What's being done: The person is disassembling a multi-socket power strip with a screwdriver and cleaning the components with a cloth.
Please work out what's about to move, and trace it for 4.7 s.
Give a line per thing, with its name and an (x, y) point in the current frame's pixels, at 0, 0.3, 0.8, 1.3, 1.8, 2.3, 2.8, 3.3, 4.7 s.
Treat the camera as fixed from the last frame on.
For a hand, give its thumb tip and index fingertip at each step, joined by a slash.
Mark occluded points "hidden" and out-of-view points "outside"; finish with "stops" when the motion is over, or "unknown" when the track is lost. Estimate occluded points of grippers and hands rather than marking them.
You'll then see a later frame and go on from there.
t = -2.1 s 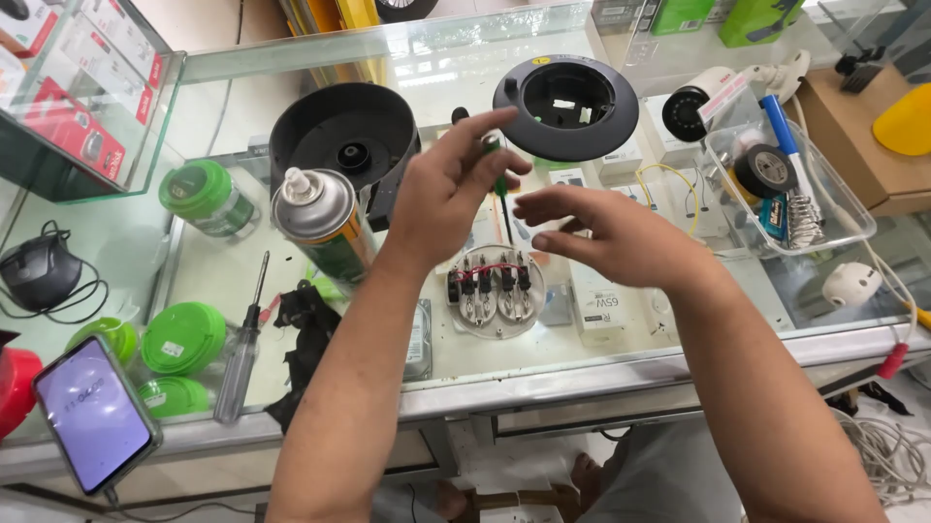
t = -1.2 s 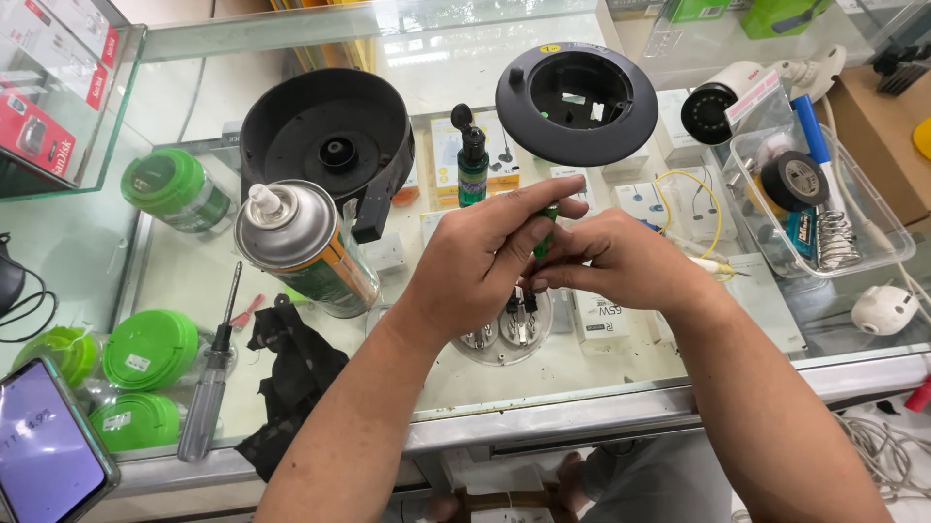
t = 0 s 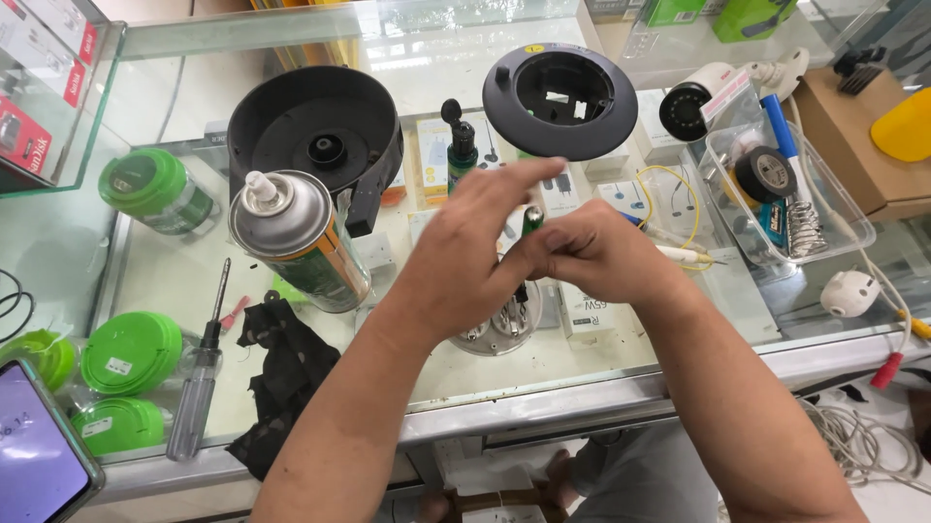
green-handled screwdriver: (529, 232) (532, 260) (541, 233) (540, 246) (531, 244) (531, 246) (532, 249) (532, 242) (519, 242)
left hand: (552, 231)/(561, 169) (546, 228)/(574, 216) (553, 218)/(583, 198) (582, 253)/(560, 200) (581, 244)/(531, 231) (583, 244)/(527, 230) (588, 251)/(530, 239) (580, 244)/(535, 226) (569, 234)/(514, 231)
right hand: (522, 261)/(521, 269) (527, 270)/(508, 276) (531, 261)/(533, 266) (538, 262)/(553, 257) (534, 263)/(561, 264) (538, 261)/(557, 261) (537, 265)/(551, 261) (539, 255)/(558, 264) (535, 300)/(539, 281)

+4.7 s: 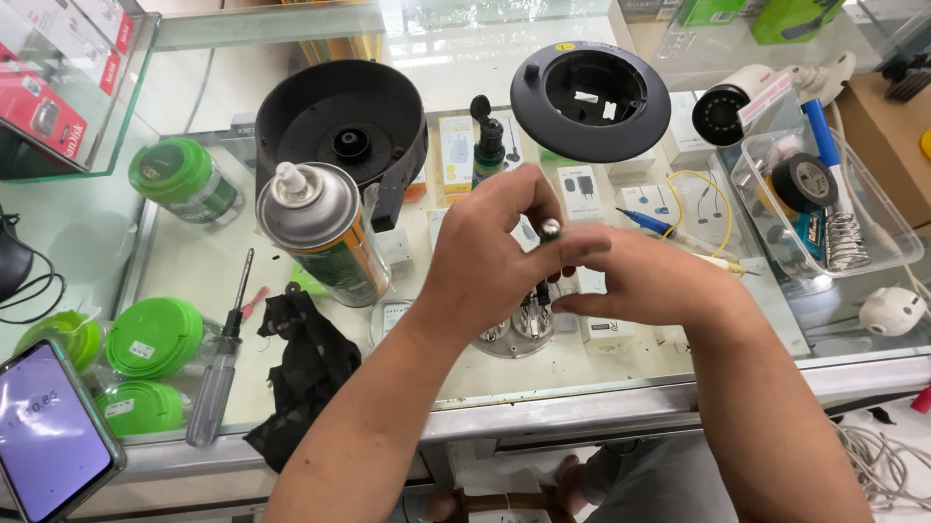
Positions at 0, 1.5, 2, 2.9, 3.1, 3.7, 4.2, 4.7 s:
green-handled screwdriver: (547, 244) (497, 200) (559, 216) (573, 227) (573, 219) hidden hidden (561, 246)
round socket base with metal contacts and red wires: (512, 314) (525, 296) stops
left hand: (600, 238)/(542, 233) (532, 185)/(520, 193) (560, 163)/(601, 183) (590, 187)/(620, 175) (578, 222)/(595, 190) (576, 219)/(538, 227) (641, 199)/(556, 215) (602, 206)/(600, 183)
right hand: (557, 304)/(561, 285) (547, 246)/(522, 233) (551, 260)/(547, 253) (552, 281)/(542, 265) (554, 300)/(547, 276) (575, 311)/(550, 270) (537, 244)/(552, 244) (563, 239)/(534, 244)

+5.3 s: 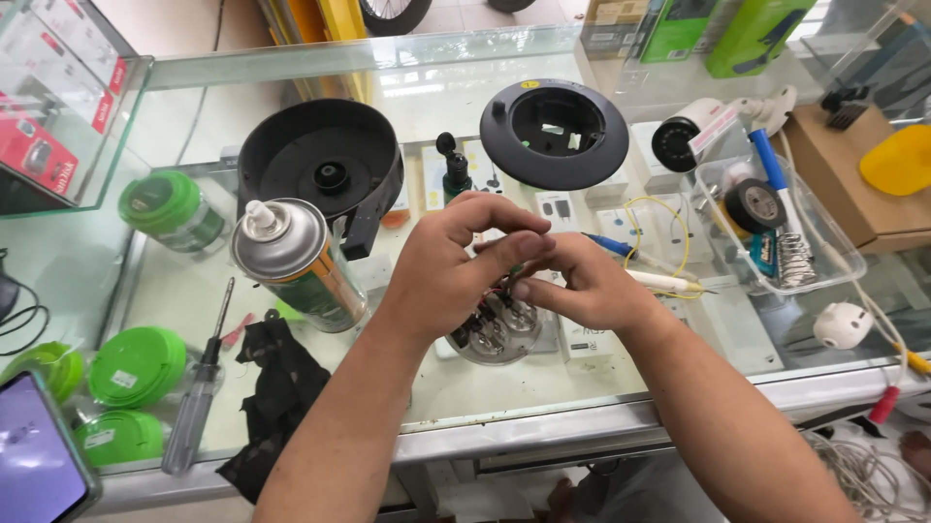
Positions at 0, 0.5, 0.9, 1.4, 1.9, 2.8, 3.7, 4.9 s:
left hand: (540, 236)/(542, 221) (515, 224)/(557, 207) (543, 256)/(529, 230) (547, 250)/(523, 231) (548, 251)/(517, 228) (541, 248)/(528, 223) (523, 220)/(555, 208) (508, 226)/(523, 220)
right hand: (506, 285)/(494, 279) (512, 261)/(485, 268) (506, 272)/(533, 274) (509, 273)/(523, 266) (509, 268)/(541, 273) (499, 289)/(506, 260) (512, 256)/(492, 276) (517, 276)/(491, 258)

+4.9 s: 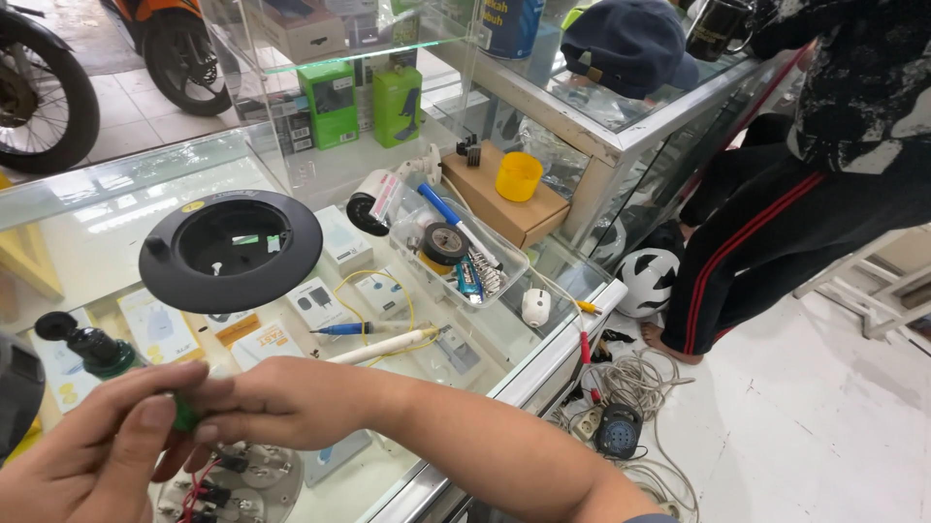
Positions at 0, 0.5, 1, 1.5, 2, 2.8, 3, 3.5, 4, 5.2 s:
green-handled screwdriver: (185, 417) (183, 429) (185, 417) (170, 414) (183, 425) (188, 412) (187, 413) (192, 408) (80, 448) hidden
left hand: (160, 393)/(188, 371) (156, 392)/(215, 382) (167, 402)/(201, 361) (206, 406)/(159, 398) (231, 402)/(170, 416) (135, 400)/(197, 366) (188, 408)/(170, 405) (176, 407)/(178, 393) (104, 417)/(164, 391) (196, 460)/(223, 463)
right hand: (209, 435)/(172, 430) (208, 447)/(190, 454) (204, 438)/(185, 445) (207, 424)/(234, 426) (214, 435)/(243, 419) (215, 423)/(213, 434) (201, 455)/(197, 438) (220, 431)/(229, 430) (257, 500)/(192, 408) (291, 504)/(201, 393)

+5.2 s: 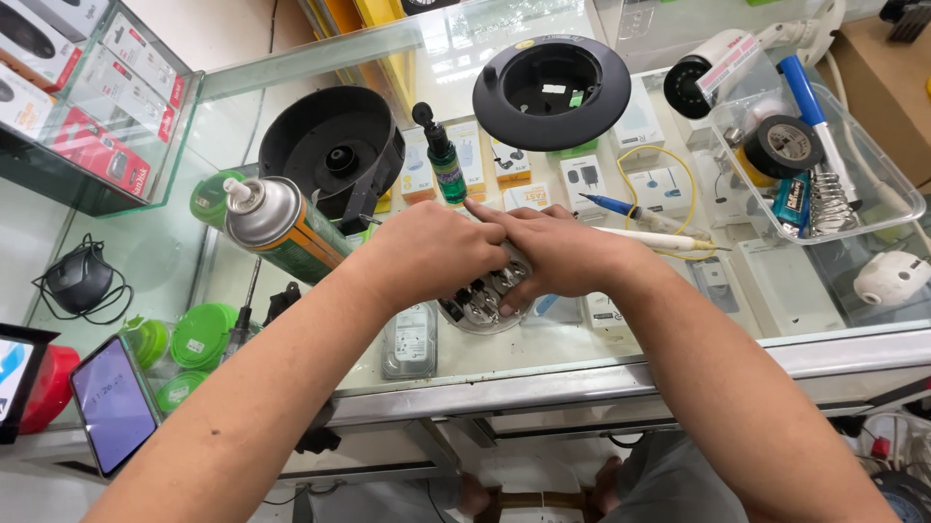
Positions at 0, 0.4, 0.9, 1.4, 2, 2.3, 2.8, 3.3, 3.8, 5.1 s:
green-handled screwdriver: hidden hidden hidden (395, 254) (461, 195) (461, 198) (460, 242) (454, 228) hidden (452, 229)
left hand: (461, 248)/(475, 260) (468, 253)/(478, 260) (471, 251)/(481, 240) (390, 213)/(438, 226) (441, 151)/(488, 180) (441, 154)/(485, 187) (473, 221)/(466, 207) (422, 245)/(433, 250) (489, 220)/(426, 242) (493, 216)/(467, 209)
right hand: (506, 317)/(479, 203) (505, 315)/(473, 207) (496, 319)/(492, 249) (493, 311)/(471, 222) (499, 312)/(478, 255) (496, 311)/(477, 252) (497, 315)/(474, 242) (498, 324)/(483, 256) (490, 321)/(461, 239) (485, 244)/(483, 249)

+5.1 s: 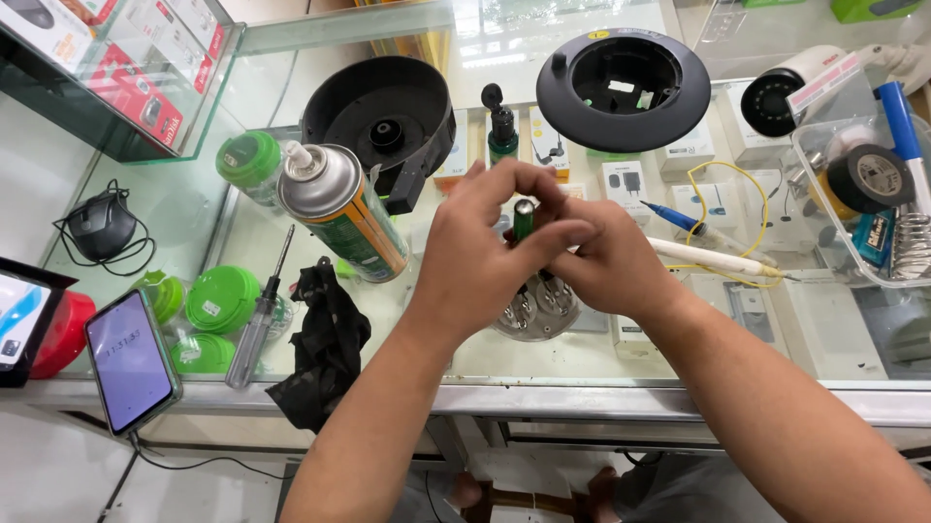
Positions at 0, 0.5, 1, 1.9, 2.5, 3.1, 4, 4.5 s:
left hand: (586, 224)/(552, 212) (552, 233)/(547, 216) (543, 216)/(555, 204) (573, 254)/(549, 195) (565, 241)/(542, 225) (569, 251)/(525, 237) (523, 237)/(556, 200) (512, 236)/(527, 203)
right hand: (548, 248)/(545, 254) (529, 269)/(534, 264) (532, 253)/(542, 274) (526, 259)/(510, 262) (536, 249)/(538, 269) (525, 264)/(528, 257) (527, 256)/(500, 258) (520, 264)/(530, 266)

